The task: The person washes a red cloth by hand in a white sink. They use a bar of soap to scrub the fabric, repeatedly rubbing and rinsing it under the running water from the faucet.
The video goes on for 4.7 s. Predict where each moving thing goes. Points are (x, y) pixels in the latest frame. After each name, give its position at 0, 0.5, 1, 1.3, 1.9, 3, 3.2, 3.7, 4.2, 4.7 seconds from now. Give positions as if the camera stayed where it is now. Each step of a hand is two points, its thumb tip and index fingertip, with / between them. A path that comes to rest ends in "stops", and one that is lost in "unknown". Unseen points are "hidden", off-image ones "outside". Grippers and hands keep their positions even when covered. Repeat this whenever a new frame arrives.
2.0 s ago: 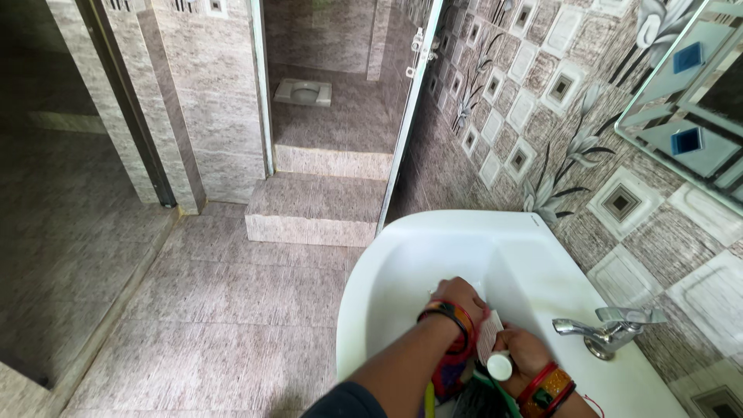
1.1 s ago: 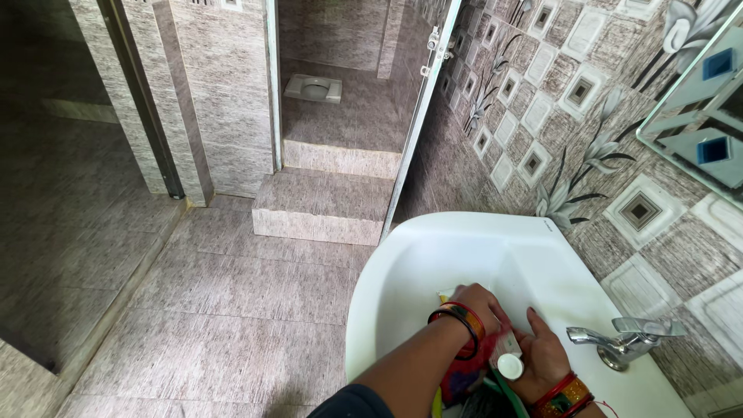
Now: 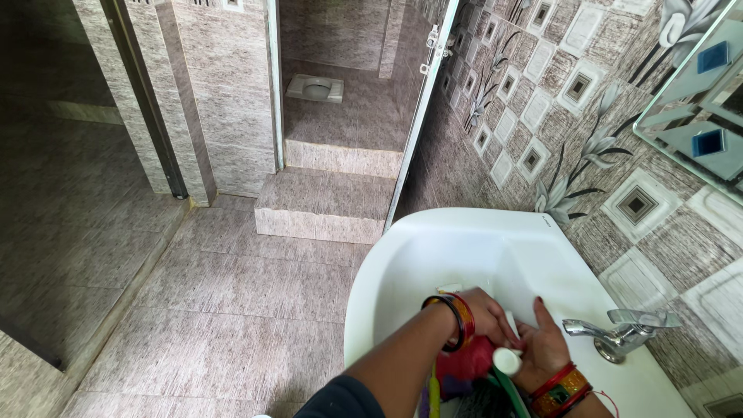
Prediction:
white toothpaste tube: (509, 343) (514, 344) (511, 344) (506, 341) (513, 349) (494, 355) (497, 364) (499, 350) (499, 320) (503, 320)
left hand: (498, 334)/(505, 331) (506, 345)/(509, 335) (503, 348)/(512, 341) (499, 335)/(499, 328) (503, 347)/(509, 338) (497, 325)/(475, 315) (507, 324)/(493, 321) (494, 310)/(483, 309) (492, 303)/(479, 299) (500, 315)/(498, 310)
right hand: (536, 298)/(486, 316) (533, 290)/(484, 302) (541, 286)/(488, 306) (539, 294)/(489, 311) (540, 294)/(490, 312) (498, 337)/(488, 331) (498, 339)/(490, 328) (505, 329)/(494, 317) (501, 319)/(490, 305) (508, 314)/(496, 306)

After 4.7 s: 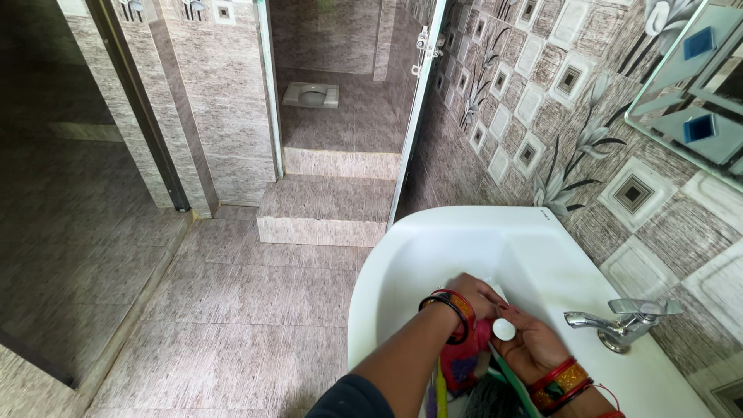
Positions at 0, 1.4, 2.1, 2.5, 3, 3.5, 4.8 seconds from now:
white toothpaste tube: (502, 316) (517, 330) (503, 333) (510, 335) (500, 330) (500, 328) (502, 324)
left hand: (498, 311)/(497, 305) (504, 328)/(503, 318) (496, 303)/(490, 300) (502, 316)/(500, 310) (494, 307)/(488, 302) (489, 307)/(485, 302) (496, 302)/(484, 299)
right hand: (506, 310)/(494, 302) (508, 331)/(491, 309) (507, 333)/(494, 320) (512, 333)/(504, 323) (509, 335)/(506, 326) (511, 334)/(512, 329) (512, 329)/(513, 325)

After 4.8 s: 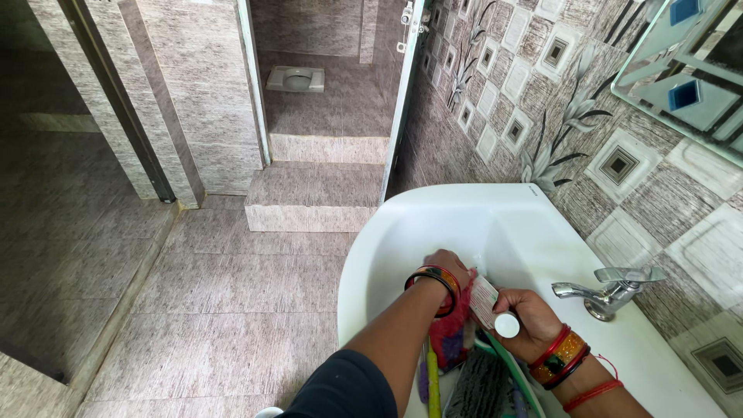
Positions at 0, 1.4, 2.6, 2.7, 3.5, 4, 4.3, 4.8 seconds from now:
left hand: (483, 282)/(471, 280) (479, 293)/(478, 283) (489, 293)/(481, 282) (485, 289)/(477, 278) (493, 304)/(490, 291) (486, 305)/(490, 296) (485, 284)/(478, 279) (487, 285)/(477, 279)
right hand: (498, 308)/(500, 304) (492, 301)/(481, 290) (499, 287)/(479, 287) (496, 289)/(474, 286) (503, 286)/(487, 287) (505, 288)/(490, 288) (487, 305)/(473, 285) (491, 313)/(478, 295)

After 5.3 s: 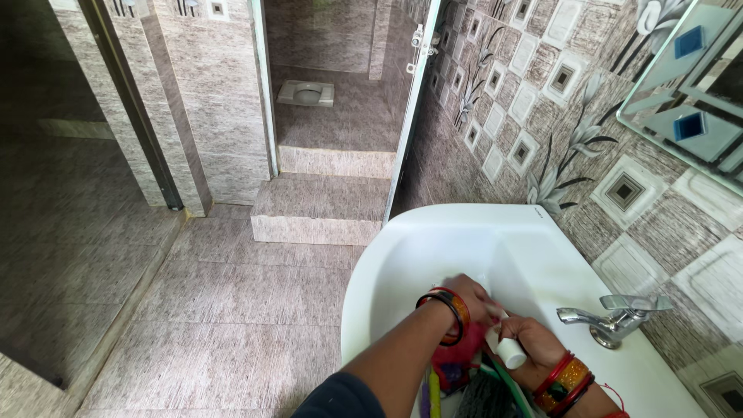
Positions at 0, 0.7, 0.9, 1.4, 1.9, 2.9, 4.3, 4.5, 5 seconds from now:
white toothpaste tube: (500, 339) (505, 328) (508, 326) (503, 324) (501, 334) (492, 339) (500, 308) (499, 301) (492, 298)
red cloth: (460, 352) (467, 350) (467, 355) (460, 355) (467, 356) (464, 356) (456, 322) stops
left hand: (493, 315)/(489, 306) (503, 317)/(491, 309) (496, 328)/(500, 315) (482, 341)/(486, 330) (501, 321)/(489, 312) (489, 306)/(486, 303) (640, 322)/(624, 297) (629, 310)/(619, 303) (522, 281)/(522, 293)
right hand: (500, 336)/(491, 320) (506, 327)/(499, 318) (514, 309)/(497, 300) (505, 314)/(488, 308) (505, 308)/(488, 311) (492, 333)/(487, 329) (514, 303)/(494, 297) (516, 302)/(497, 297) (514, 298)/(495, 291)

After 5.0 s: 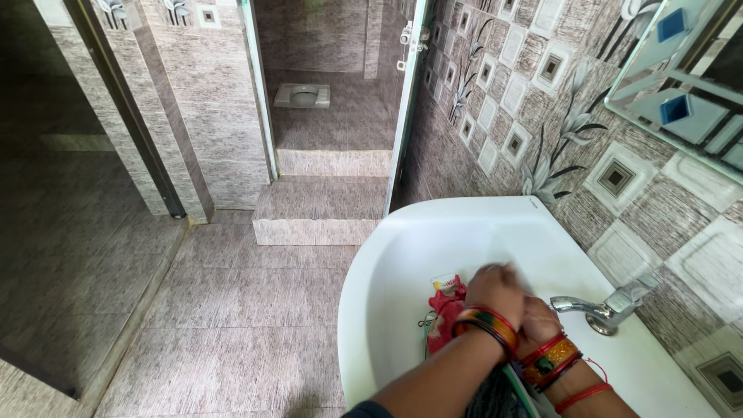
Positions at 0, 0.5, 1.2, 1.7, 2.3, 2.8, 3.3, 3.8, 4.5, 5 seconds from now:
white toothpaste tube: (488, 290) (482, 288) (491, 300) (482, 293) (499, 308) (504, 312) (500, 340) (503, 352) (503, 346) (498, 345)
red cloth: (446, 315) (446, 315) (446, 315) (446, 315) (455, 348) (470, 329) (457, 328) stops
left hand: (515, 272)/(516, 284) (513, 297)/(506, 290) (596, 289)/(595, 270) (609, 294)/(625, 281) (468, 307)/(456, 294) (495, 287)/(487, 283) (473, 274)/(469, 273) (494, 302)/(483, 297) (493, 293)/(480, 295) (489, 296)/(471, 294)
right hand: (509, 289)/(491, 283) (513, 293)/(498, 285) (498, 307)/(487, 294) (499, 305)/(489, 289) (496, 304)/(491, 301) (499, 326)/(487, 300) (487, 311)/(480, 312) (486, 321)/(480, 321) (485, 317)/(478, 318) (484, 312)/(475, 320)

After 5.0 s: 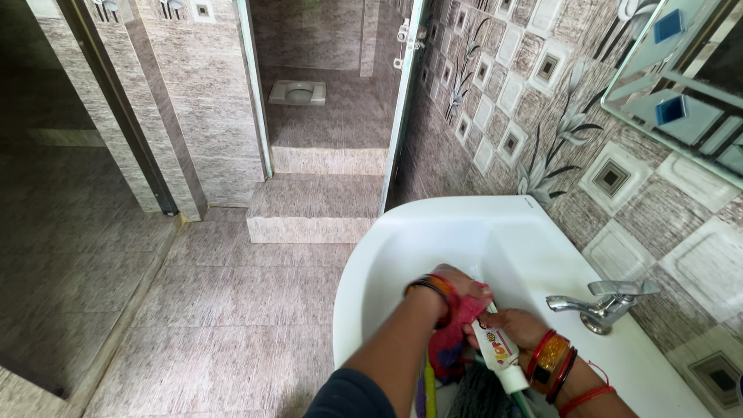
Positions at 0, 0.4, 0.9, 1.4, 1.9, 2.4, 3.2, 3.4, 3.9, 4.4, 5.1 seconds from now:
white toothpaste tube: (496, 346) (487, 332) (491, 334) (487, 330) (483, 312) (488, 307) (475, 272) (452, 272) (482, 261) (481, 265) (486, 276)
red cloth: (457, 329) (450, 319) (455, 320) (456, 319) (448, 324) (459, 348) (481, 352) (464, 354) (466, 344) (469, 333) (454, 347)
left hand: (487, 296)/(470, 294) (476, 290)/(458, 284) (477, 282)/(465, 285) (474, 275)/(458, 281) (455, 262)/(445, 263) (487, 321)/(478, 309) (499, 316)/(499, 290) (496, 301)/(495, 290) (491, 291)/(480, 282) (470, 284)/(467, 286) (468, 294)/(456, 298)
right hand: (482, 313)/(473, 321) (478, 310)/(471, 316) (484, 313)/(474, 316) (484, 313)/(475, 319) (491, 304)/(479, 309) (495, 306)/(480, 305) (513, 287)/(481, 291) (505, 288)/(481, 293) (481, 308)/(472, 301) (492, 297)/(490, 296) (490, 296)/(478, 298)

